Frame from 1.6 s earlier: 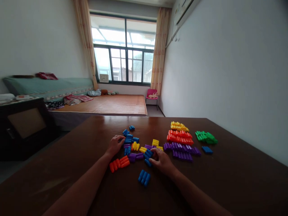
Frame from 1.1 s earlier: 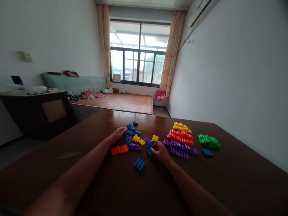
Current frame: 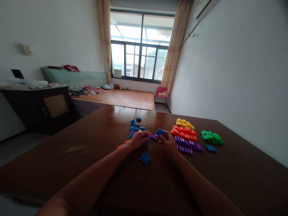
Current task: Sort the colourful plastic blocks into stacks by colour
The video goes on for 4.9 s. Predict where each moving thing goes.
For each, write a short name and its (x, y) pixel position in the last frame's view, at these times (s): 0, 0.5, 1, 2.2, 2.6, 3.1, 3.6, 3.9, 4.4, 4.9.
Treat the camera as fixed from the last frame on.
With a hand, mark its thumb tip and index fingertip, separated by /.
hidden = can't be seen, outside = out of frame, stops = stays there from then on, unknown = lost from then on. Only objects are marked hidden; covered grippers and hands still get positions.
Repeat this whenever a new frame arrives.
blue ridged block: (160, 132) (210, 132) (228, 149) hidden (220, 151) stops
blue ridged block: (142, 129) (142, 129) (142, 129) (142, 129) (142, 130) (168, 123) (231, 151) (228, 150) (227, 154) (227, 154)
left hand: (149, 139)/(151, 136) (147, 137)/(149, 138) (136, 127)/(137, 125) (131, 130)/(133, 127) (132, 132)/(134, 132) (132, 130)/(133, 131) (133, 129)/(133, 129) (132, 129)/(133, 128) (133, 131)/(135, 130) (129, 130)/(132, 129)
right hand: (159, 136)/(159, 134) (211, 133)/(213, 133) (232, 151)/(235, 153) unknown

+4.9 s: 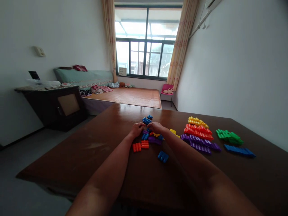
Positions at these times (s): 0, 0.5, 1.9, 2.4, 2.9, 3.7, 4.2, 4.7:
blue ridged block: (149, 130) (183, 125) (228, 146) stops
blue ridged block: (148, 123) (148, 123) (148, 123) (149, 124) (166, 124) (233, 145) (235, 147) (235, 147)
left hand: (143, 127)/(146, 126) (145, 127)/(146, 126) (142, 127)/(145, 125) (148, 125)/(148, 123) (149, 125)/(148, 125) (145, 122)/(143, 122) (136, 119)/(138, 120) (138, 119)/(139, 121)
right hand: (150, 129)/(147, 127) (184, 125)/(184, 123) (153, 122)/(152, 121) (151, 127)/(145, 120) (167, 129)/(165, 121) (241, 147)/(232, 139) (168, 122)/(165, 119) (149, 124)/(147, 121)

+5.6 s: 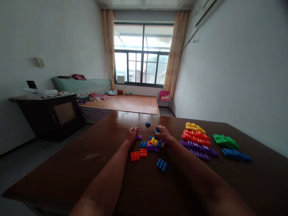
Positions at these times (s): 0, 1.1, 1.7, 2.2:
blue ridged block: (156, 130) (247, 152) (240, 152) hidden
right hand: (157, 133)/(155, 129) (245, 152)/(248, 150) (169, 134)/(165, 130) (145, 129)/(145, 126)

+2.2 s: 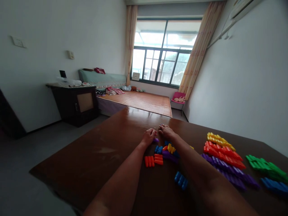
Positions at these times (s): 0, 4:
right hand: (160, 130)/(159, 127) outside

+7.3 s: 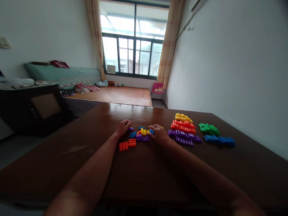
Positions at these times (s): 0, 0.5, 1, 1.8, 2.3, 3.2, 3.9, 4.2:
small blue ridged block: (152, 131) (189, 124) (225, 144) (221, 147) stops
small blue ridged block: (141, 128) (141, 128) (141, 128) (141, 128) (143, 127) hidden (230, 150) (230, 150)
yellow ridged block: (163, 133) (163, 133) (163, 133) (163, 133) (163, 133) (163, 133) (160, 132) (149, 126)
yellow ridged block: (160, 128) (160, 128) (160, 128) (160, 128) (160, 128) (160, 128) (159, 128) (144, 120)
purple ridged block: (153, 129) (153, 129) (153, 129) (153, 129) (153, 129) (153, 129) (153, 130) (140, 127)
small purple ridged block: (157, 132) (157, 132) (157, 132) (157, 132) (157, 132) (157, 132) (157, 132) (146, 129)
right hand: (149, 134)/(148, 128) (188, 126)/(187, 122) (225, 146)/(229, 145) (175, 129)/(173, 125) (145, 129)/(141, 127) unknown

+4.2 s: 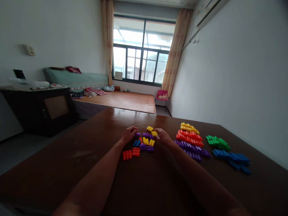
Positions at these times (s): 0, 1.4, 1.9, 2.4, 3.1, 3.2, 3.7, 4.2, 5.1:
small yellow ridged block: (152, 143) hidden hidden (198, 130) stops
yellow ridged block: (154, 134) (154, 132) (154, 132) (154, 132) (154, 133) (153, 132) (158, 129) (188, 126) hidden
yellow ridged block: (150, 128) (150, 128) (150, 128) (150, 128) (150, 128) (150, 128) (150, 128) (150, 128) (157, 130)

